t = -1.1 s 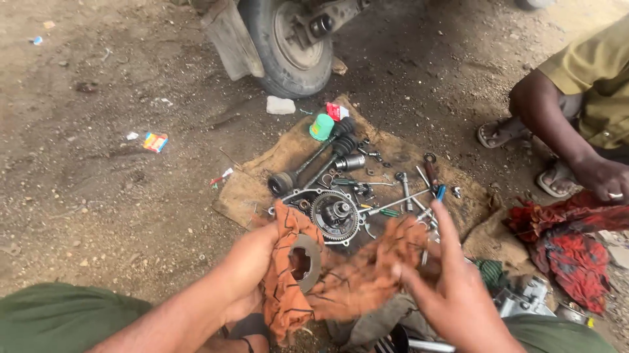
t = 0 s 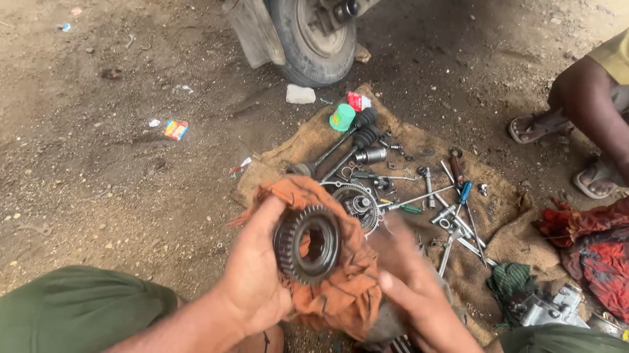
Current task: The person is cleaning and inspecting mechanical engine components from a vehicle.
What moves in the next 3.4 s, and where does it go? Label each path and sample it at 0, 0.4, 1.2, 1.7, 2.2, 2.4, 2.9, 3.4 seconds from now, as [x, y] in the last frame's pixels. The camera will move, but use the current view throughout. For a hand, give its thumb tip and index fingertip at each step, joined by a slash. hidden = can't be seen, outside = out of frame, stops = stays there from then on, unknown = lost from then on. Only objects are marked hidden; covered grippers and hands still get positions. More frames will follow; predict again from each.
toothed metal ring gear: [309, 244] [306, 242] [289, 254] [331, 267] [331, 251] [339, 272] [387, 264] [421, 232]
orange striped rag: [336, 279] [333, 265] [351, 221] [350, 250] [335, 216] [321, 224] [299, 241] [321, 244]
left hand: [287, 189]/[336, 208] [283, 202]/[326, 205] [352, 206]/[376, 204] [321, 227]/[341, 229] [316, 218]/[334, 225] [333, 227]/[345, 239] [276, 194]/[294, 207] [312, 236]/[314, 228]
right hand: [380, 270]/[390, 225] [352, 284]/[357, 242] [318, 289]/[310, 271] [343, 286]/[339, 266] [379, 270]/[412, 225] [315, 304]/[356, 231] [378, 256]/[376, 251] [350, 253]/[331, 249]

